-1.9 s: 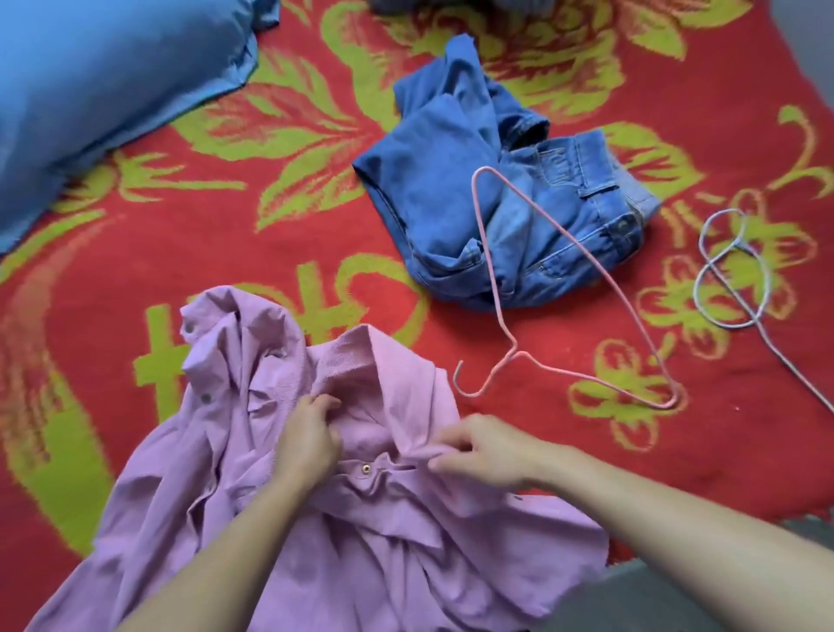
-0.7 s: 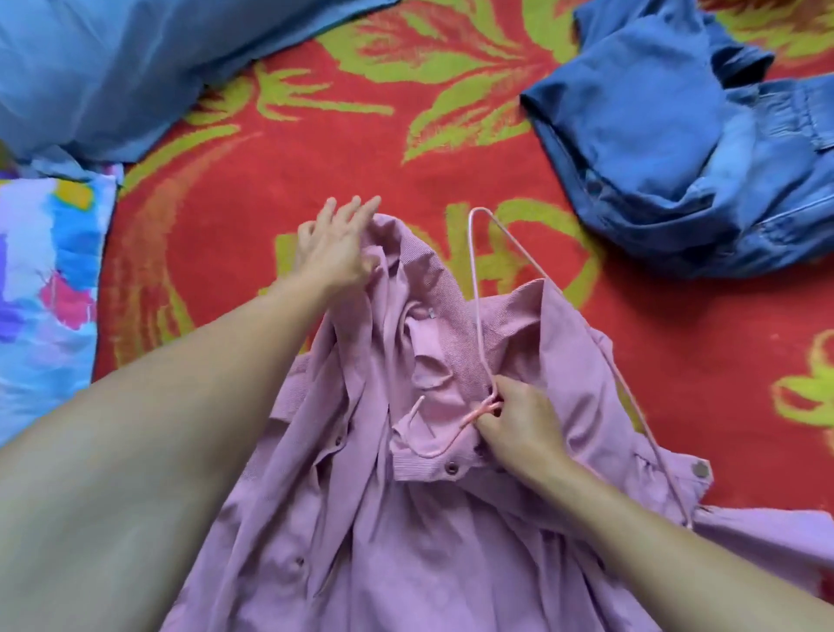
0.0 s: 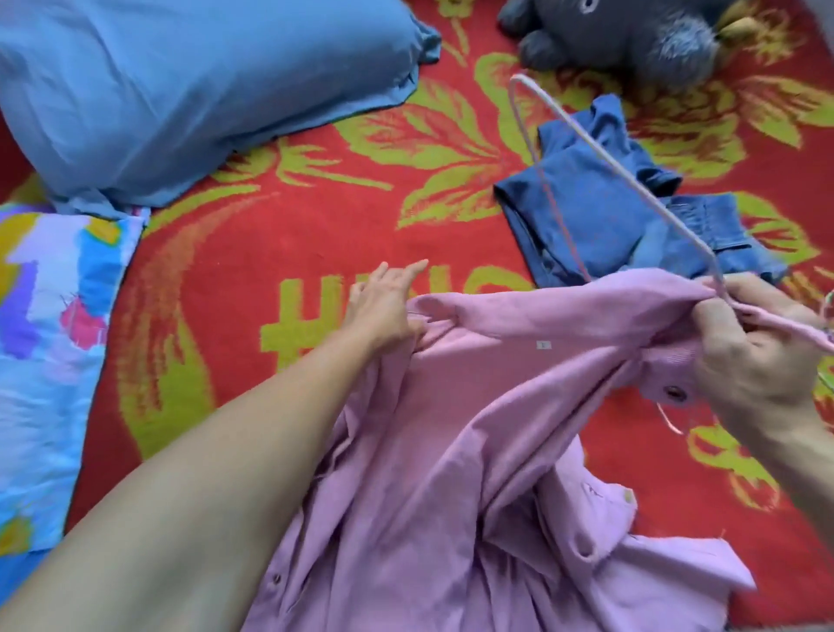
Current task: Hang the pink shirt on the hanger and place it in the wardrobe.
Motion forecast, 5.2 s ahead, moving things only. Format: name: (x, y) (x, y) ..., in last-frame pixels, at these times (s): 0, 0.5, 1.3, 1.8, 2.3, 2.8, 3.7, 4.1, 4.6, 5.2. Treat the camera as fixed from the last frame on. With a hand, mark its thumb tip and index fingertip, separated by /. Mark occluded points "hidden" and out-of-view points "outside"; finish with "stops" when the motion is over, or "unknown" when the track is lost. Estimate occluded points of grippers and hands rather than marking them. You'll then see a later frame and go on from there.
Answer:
pink shirt: (456, 463) (507, 521) (480, 550) (421, 573) (411, 568) (445, 539) (402, 600) (371, 617) hidden hidden
pink hanger: (658, 241) (755, 303) (584, 423) (515, 406) (464, 464) (409, 368) (414, 373) (360, 391) hidden hidden
left hand: (423, 322)/(424, 272) (469, 377)/(455, 369) (422, 343)/(410, 336) (415, 421)/(409, 380) (347, 454)/(318, 462) (331, 358)/(309, 375) (325, 377)/(299, 422) (290, 407)/(275, 436) unknown
right hand: (698, 298)/(676, 298) (763, 329)/(735, 331) (516, 394)/(569, 428) (443, 396)/(442, 409) (523, 388)/(554, 349) (631, 345)/(628, 342) (492, 373)/(517, 335) (437, 402)/(443, 346) unknown

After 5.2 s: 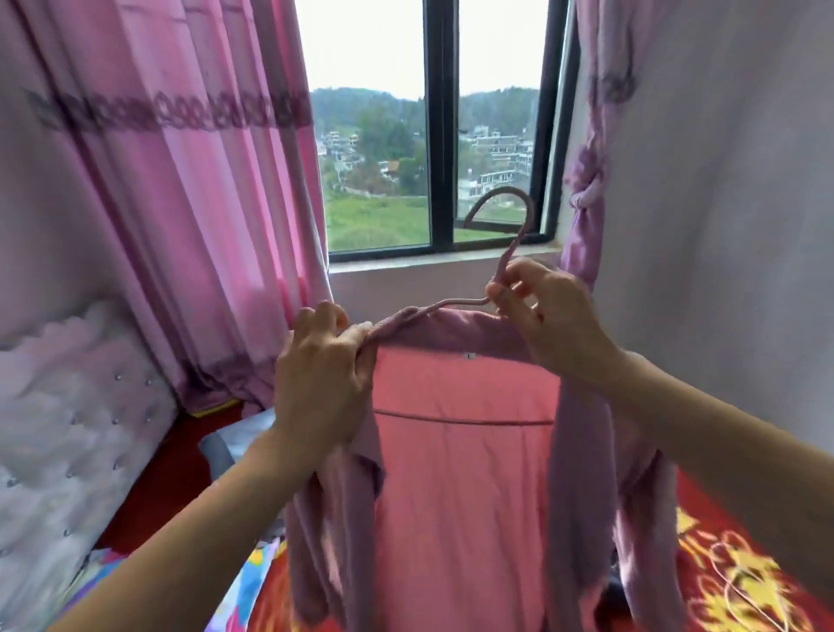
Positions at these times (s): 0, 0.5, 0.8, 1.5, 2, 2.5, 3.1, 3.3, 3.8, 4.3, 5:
pink shirt: (463, 489) (512, 423) (531, 424) (494, 445) (445, 482) outside hidden hidden hidden hidden hidden
pink hanger: (489, 310) (524, 258) (543, 246) (535, 265) (447, 286) outside hidden hidden hidden hidden hidden
left hand: (370, 340)/(367, 331) (445, 277)/(428, 286) (460, 284)/(450, 293) (414, 284)/(399, 290) (307, 294)/(317, 299) (306, 488)/(279, 470) unknown
right hand: (489, 283)/(492, 290) (577, 311)/(584, 285) (572, 282)/(588, 271) (553, 247)/(558, 244) (453, 289)/(444, 272) (460, 356)/(439, 344) unknown

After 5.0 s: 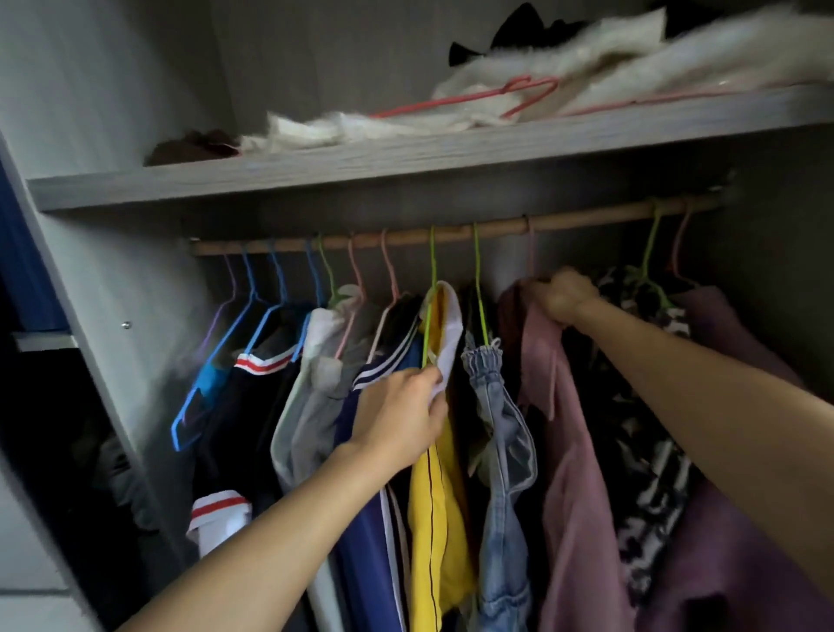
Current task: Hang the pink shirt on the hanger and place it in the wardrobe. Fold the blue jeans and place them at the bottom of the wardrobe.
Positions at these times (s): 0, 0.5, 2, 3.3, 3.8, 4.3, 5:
pink shirt: (571, 476) (575, 624) hidden hidden hidden hidden hidden
pink hanger: (530, 254) (530, 279) hidden hidden hidden hidden hidden
left hand: (446, 386)/(445, 373) (681, 466)/(675, 451) unknown
right hand: (525, 277)/(540, 297) (818, 454)/(794, 448) unknown

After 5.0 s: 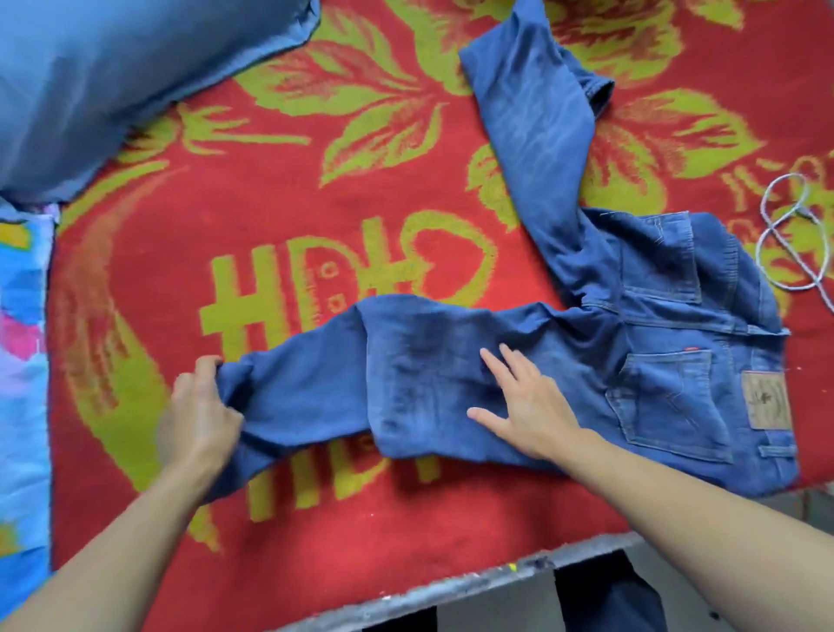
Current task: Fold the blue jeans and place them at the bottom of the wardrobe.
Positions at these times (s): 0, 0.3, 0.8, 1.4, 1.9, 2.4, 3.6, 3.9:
blue jeans: (573, 352) (512, 368) (525, 362) (563, 345) (559, 353) (542, 355) (405, 352) (470, 337)
left hand: (213, 414)/(216, 372) (60, 472)/(51, 419) (354, 354)/(347, 322) (416, 352)/(403, 304) (327, 222)/(356, 252) (305, 230)/(287, 210) (178, 332)/(186, 293) (367, 315)/(378, 296)
right hand: (469, 409)/(486, 348) (396, 455)/(413, 392) (517, 285)/(525, 257) (523, 184)/(535, 161) (522, 404)/(510, 391) (494, 361)/(485, 346) (466, 297)/(474, 272) (692, 274)/(721, 263)

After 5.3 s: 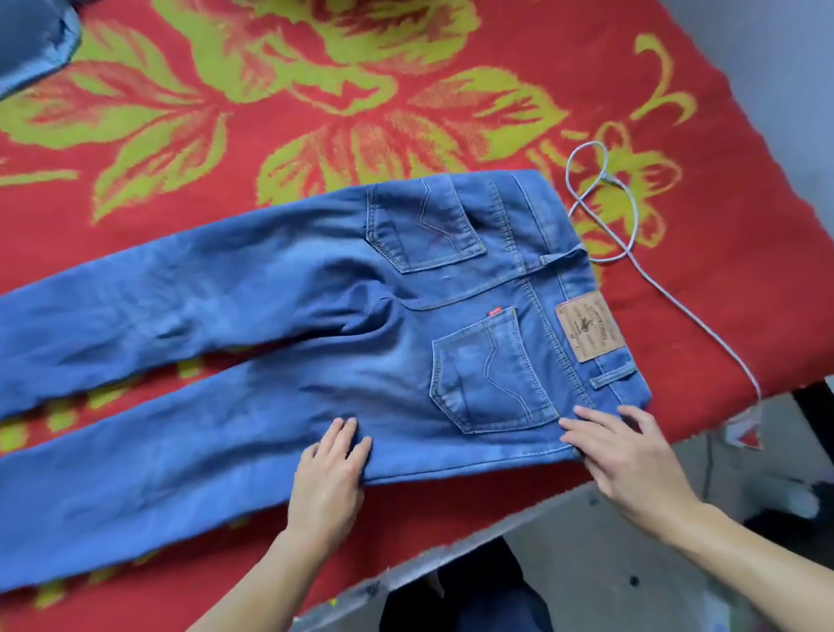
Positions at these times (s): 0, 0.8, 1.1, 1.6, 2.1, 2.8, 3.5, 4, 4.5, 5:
blue jeans: (339, 352) (347, 300) (337, 306) (249, 322) (80, 345) (32, 333) (367, 296) (286, 279) (444, 263) (466, 288)
left hand: (345, 492)/(364, 464) (264, 231)/(258, 215) (309, 293)/(297, 258) (5, 527)/outside outside outside (138, 333)/(86, 339) (57, 221)/(35, 243) (564, 224)/(547, 222) (395, 249)/(368, 219)
right hand: (586, 450)/(566, 439) (523, 184)/(526, 167) (470, 270)/(476, 234) (216, 315)/(209, 302) (53, 273)/(67, 261) (165, 306)/(184, 285) (275, 333)/(284, 289) (393, 294)/(414, 265) (636, 260)/(635, 275) (468, 242)/(472, 199)

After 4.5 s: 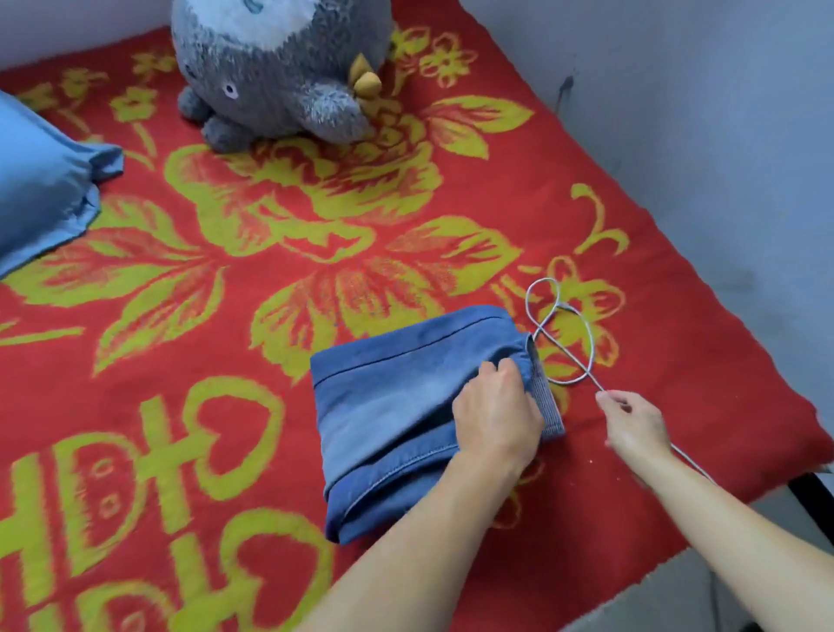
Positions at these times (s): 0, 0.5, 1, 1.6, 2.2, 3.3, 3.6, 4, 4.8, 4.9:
blue jeans: (424, 410) (446, 425) (445, 424) (474, 579) outside hidden hidden outside outside outside
left hand: (522, 387)/(508, 381) (380, 394)/(355, 363) (401, 382)/(364, 328) outside unknown
right hand: (593, 393)/(596, 401) (445, 382)/(446, 340) (472, 375)/(478, 321) (567, 606)/(571, 565) outside unknown

